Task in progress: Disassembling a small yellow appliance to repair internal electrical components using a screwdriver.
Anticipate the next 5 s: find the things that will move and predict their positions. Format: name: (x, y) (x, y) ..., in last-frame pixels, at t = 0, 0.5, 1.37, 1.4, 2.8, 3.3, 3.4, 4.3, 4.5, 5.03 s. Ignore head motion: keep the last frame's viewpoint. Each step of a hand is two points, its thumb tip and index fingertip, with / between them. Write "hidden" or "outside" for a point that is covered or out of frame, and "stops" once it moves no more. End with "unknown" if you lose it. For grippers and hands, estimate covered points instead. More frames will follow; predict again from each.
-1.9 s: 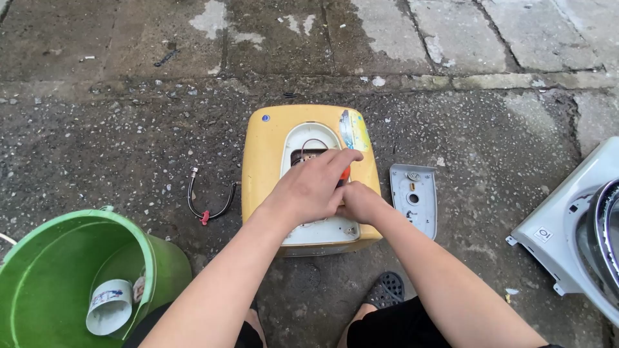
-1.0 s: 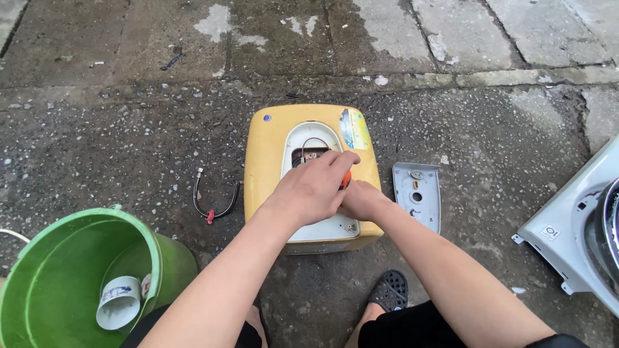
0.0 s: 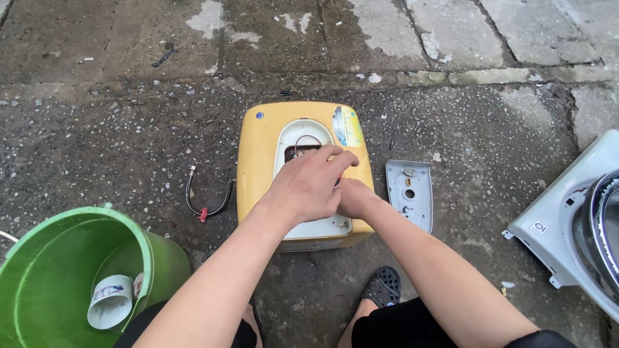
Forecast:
left hand: (341, 188)/(350, 169) (336, 182)/(353, 165) (335, 183)/(341, 163) (337, 184)/(338, 164) (353, 187)/(350, 169) (331, 189)/(351, 167) (339, 181)/(348, 159) (341, 200)/(345, 177) (336, 193)/(341, 172) (339, 193)/(361, 171)
right hand: (325, 199)/(328, 191) (323, 199)/(326, 190) (355, 157)/(354, 148) (358, 152)/(359, 143) (323, 217)/(319, 197) (333, 204)/(328, 186) (336, 201)/(331, 183) (336, 208)/(368, 159) (338, 206)/(370, 165) (336, 214)/(372, 168)

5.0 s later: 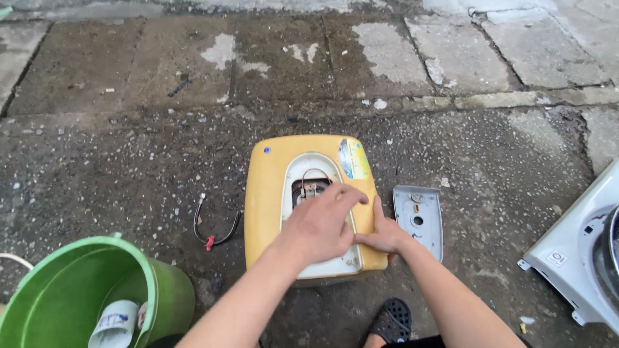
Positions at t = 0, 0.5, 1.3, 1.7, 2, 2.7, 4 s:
left hand: (342, 227)/(364, 205) (347, 240)/(370, 220) (333, 235)/(355, 211) (335, 235)/(361, 214) (346, 225)/(367, 208) (343, 224)/(349, 206) (336, 226)/(351, 206)
right hand: (340, 245)/(376, 197) (346, 239)/(362, 222) (349, 246)/(373, 205) (353, 250)/(377, 210) (353, 250)/(373, 210) (331, 245)/(342, 244) (332, 242)/(336, 235)

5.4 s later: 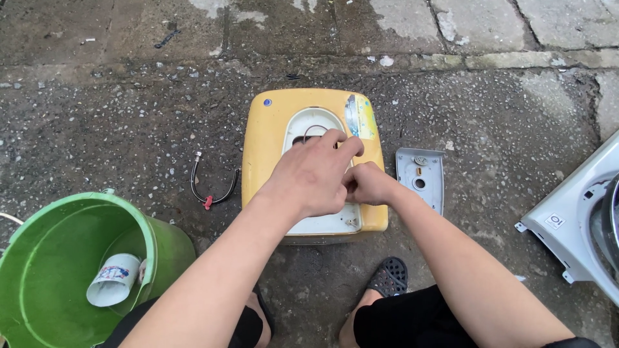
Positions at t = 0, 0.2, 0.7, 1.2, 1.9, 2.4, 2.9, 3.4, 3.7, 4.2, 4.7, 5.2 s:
orange and blue screwdriver: hidden hidden hidden hidden (355, 167) (324, 131) (306, 135) (307, 136) (322, 157) (341, 173) (325, 169) (323, 163)
left hand: (336, 183)/(355, 156) (346, 173)/(351, 153) (348, 172)/(351, 151) (360, 171)/(356, 151) (353, 173)/(364, 147) (334, 103)/(317, 99) (302, 100)/(290, 108) (321, 115)/(306, 115) (336, 149)/(325, 144) (320, 183)/(337, 166) (306, 179)/(319, 164) (319, 171)/(308, 153)
right hand: (345, 200)/(343, 196) (343, 200)/(344, 194) (333, 198)/(343, 197) (334, 202)/(340, 193) (335, 202)/(340, 192) (360, 172)/(358, 165) (453, 203)/(461, 200) (381, 164)/(382, 138) (321, 190)/(317, 183) (331, 199)/(334, 201) (320, 197)/(325, 201) (314, 200)/(318, 198)

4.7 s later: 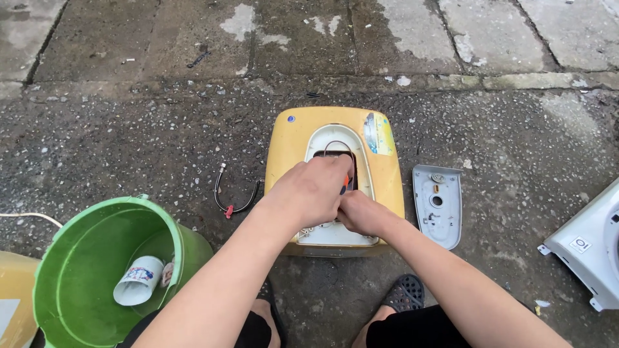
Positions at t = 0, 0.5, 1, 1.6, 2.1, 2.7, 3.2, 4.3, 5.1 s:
left hand: (328, 193)/(340, 179) (340, 185)/(330, 169) (349, 195)/(347, 177) (329, 202)/(340, 196) (328, 196)/(336, 194) (336, 185)/(338, 188) (340, 195)/(335, 179) (334, 203)/(343, 185) (336, 186)/(339, 181)
right hand: (338, 212)/(342, 216) (332, 214)/(336, 213) (338, 214)/(340, 214) (336, 213)/(337, 212) (340, 213)/(339, 212) (340, 214)/(335, 197) (336, 202)/(339, 193) (338, 210)/(345, 209) (352, 208)/(350, 209)

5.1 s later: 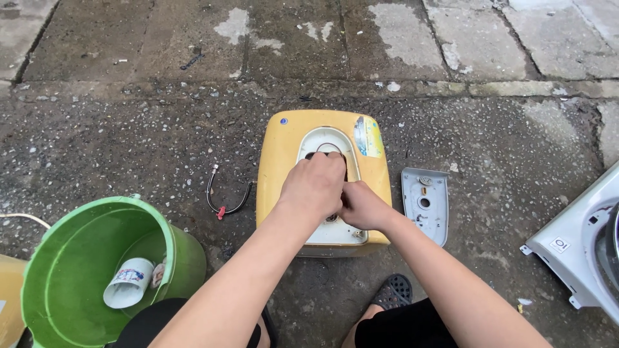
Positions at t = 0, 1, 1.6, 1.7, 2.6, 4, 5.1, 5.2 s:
orange and blue screwdriver: hidden (309, 180) (307, 166) (316, 166) (339, 196) (330, 177) hidden hidden
left hand: (327, 185)/(329, 179) (284, 136)/(279, 138) (300, 167)/(297, 139) (313, 174)/(316, 150) (321, 203)/(342, 197) (333, 180)/(316, 167) (321, 180)/(321, 173) (321, 178)/(324, 173)
right hand: (342, 207)/(341, 208) (430, 269)/(400, 287) (344, 213)/(341, 214) (340, 206)/(337, 206) (325, 215)/(327, 210) (318, 223)/(317, 206) (328, 202)/(325, 198) (336, 203)/(329, 204)

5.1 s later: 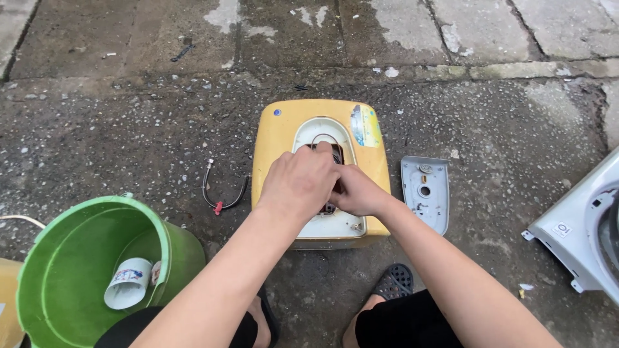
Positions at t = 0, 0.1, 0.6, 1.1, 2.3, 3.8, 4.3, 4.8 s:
orange and blue screwdriver: hidden hidden hidden (336, 163) (340, 181) (326, 165) stops
left hand: (317, 172)/(316, 165) (316, 170)/(319, 165) (328, 156)/(315, 159) (348, 162)/(315, 155) (337, 194)/(332, 169) (329, 167)/(345, 150) (330, 168)/(350, 148) (333, 165)/(349, 146)
right hand: (325, 194)/(322, 190) (334, 195)/(326, 196) (326, 203)/(319, 188) (325, 196)/(330, 189) (333, 200)/(342, 201) (312, 192)/(326, 169) (317, 187)/(330, 174) (319, 197)/(320, 181)

